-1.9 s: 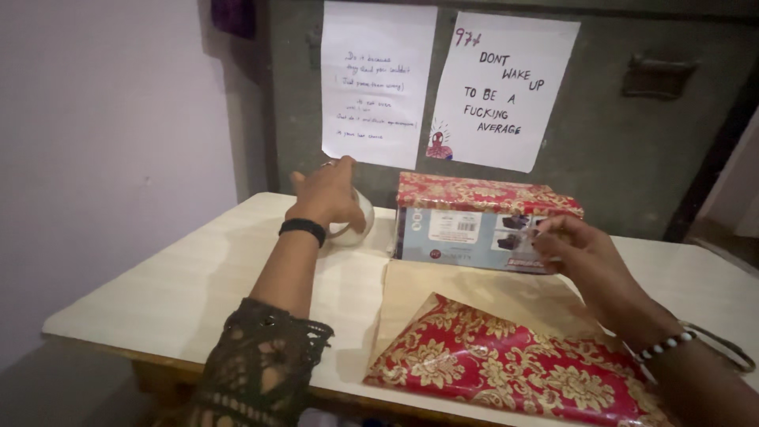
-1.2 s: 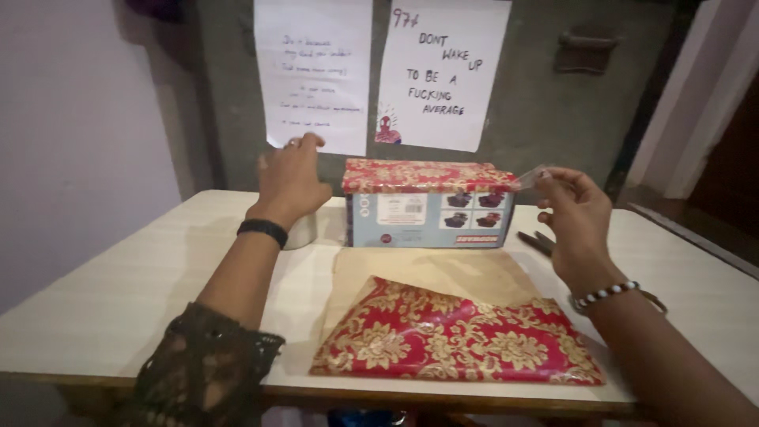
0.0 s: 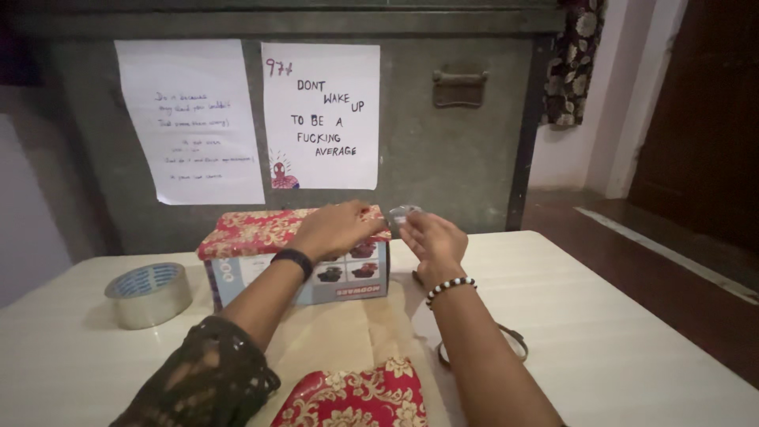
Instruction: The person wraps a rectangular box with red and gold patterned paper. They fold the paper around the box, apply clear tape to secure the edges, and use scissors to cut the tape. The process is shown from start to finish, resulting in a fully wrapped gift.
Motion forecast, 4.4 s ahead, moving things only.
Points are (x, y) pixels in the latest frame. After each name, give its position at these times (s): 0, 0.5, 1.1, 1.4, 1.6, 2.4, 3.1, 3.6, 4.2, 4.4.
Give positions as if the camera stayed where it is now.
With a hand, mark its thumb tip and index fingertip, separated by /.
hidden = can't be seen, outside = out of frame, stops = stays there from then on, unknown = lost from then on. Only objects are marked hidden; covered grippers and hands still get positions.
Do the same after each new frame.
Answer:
strip of clear tape: (402, 217) (403, 213) (397, 217) (400, 208) (397, 210) (393, 222) (394, 229) (393, 233) hidden hidden
left hand: (385, 225)/(366, 208) (395, 233)/(359, 230) (400, 239)/(367, 217) (397, 242)/(366, 217) (398, 239)/(367, 211) (401, 246)/(371, 199) (399, 242)/(369, 212) (396, 242)/(369, 215) (392, 232)/(386, 223) (381, 225)/(376, 220)
right hand: (410, 212)/(416, 216) (407, 216)/(407, 214) (402, 216)/(403, 217) (408, 206)/(407, 210) (404, 211)/(405, 212) (400, 215)/(404, 217) (398, 223)/(402, 225) (393, 228)/(397, 237) (393, 249)/(397, 246) (404, 245)/(405, 228)

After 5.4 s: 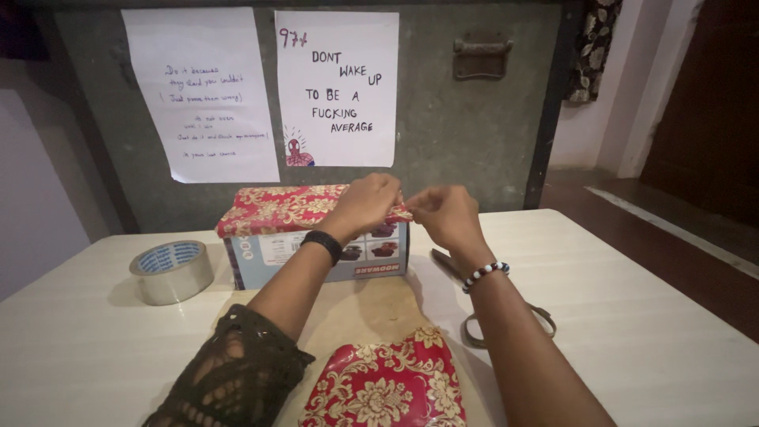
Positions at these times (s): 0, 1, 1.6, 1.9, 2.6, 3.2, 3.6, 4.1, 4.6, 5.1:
left hand: (395, 182)/(394, 202) (393, 182)/(392, 199) (398, 186)/(391, 196) (402, 195)/(390, 203) (397, 192)/(387, 197) (393, 180)/(386, 190) (394, 180)/(389, 193) (392, 184)/(388, 198) (391, 183)/(394, 182) (386, 171)/(392, 172)
right hand: (414, 211)/(412, 206) (413, 208)/(418, 206) (428, 199)/(423, 193) (411, 217)/(409, 210) (429, 221)/(421, 209) (429, 172)/(396, 191) (431, 171)/(381, 206) (447, 166)/(405, 193) (415, 168)/(397, 197) (418, 159)/(405, 193)

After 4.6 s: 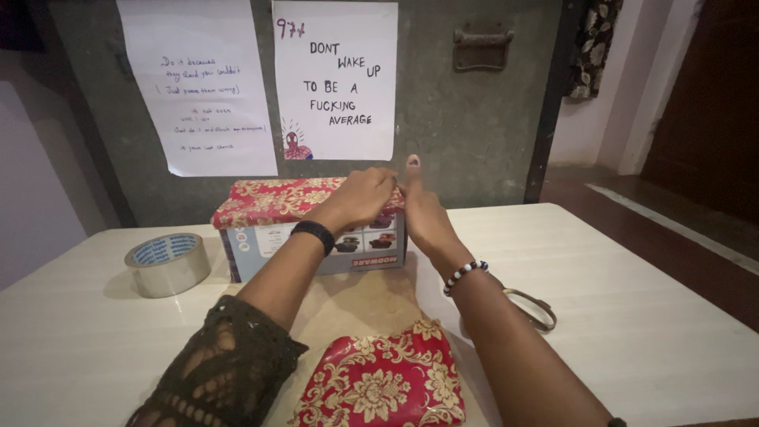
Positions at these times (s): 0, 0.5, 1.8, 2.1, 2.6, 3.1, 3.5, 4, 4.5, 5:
blue rectangular box: (312, 232) (312, 232) (312, 232) (312, 232) (312, 232) (312, 232) (312, 232) (312, 232) (349, 263) (332, 218)
red and gold wrapping paper: (362, 333) (362, 333) (362, 272) (357, 242) (293, 201) (312, 235) (306, 267) (326, 275) (351, 259) (334, 207)
left hand: (390, 177)/(393, 177) (385, 165)/(391, 166) (184, 374)/(222, 359) (218, 382)/(227, 343) (189, 318)/(201, 282) (198, 274)/(213, 278) (199, 271)/(156, 198) (214, 246)/(176, 188) (243, 227)/(249, 245) (236, 216)/(234, 184)
right hand: (415, 161)/(396, 192) (417, 152)/(404, 188) (364, 231)/(367, 239) (369, 126)/(384, 145) (298, 25)/(311, 18) (284, 93)/(284, 19) (286, 266)/(290, 243) (316, 257)/(322, 229) (378, 207)/(405, 203) (383, 213)/(415, 153)

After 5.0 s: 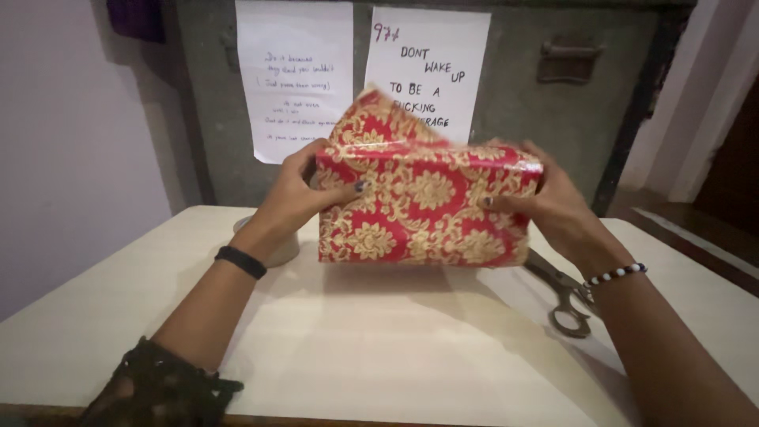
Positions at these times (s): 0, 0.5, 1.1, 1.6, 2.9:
blue rectangular box: (425, 205) (423, 219) (422, 215) (438, 186) (430, 222)
red and gold wrapping paper: (425, 196) (417, 215) (412, 215) (420, 192) (431, 221)
left hand: (358, 191)/(352, 162) (342, 181)/(336, 169) (339, 170)/(331, 143) (346, 202)/(323, 190) (363, 222)/(358, 182)
right hand: (488, 202)/(516, 150) (497, 193)/(513, 146) (502, 179)/(491, 182) (500, 194)/(507, 154) (515, 221)/(510, 192)

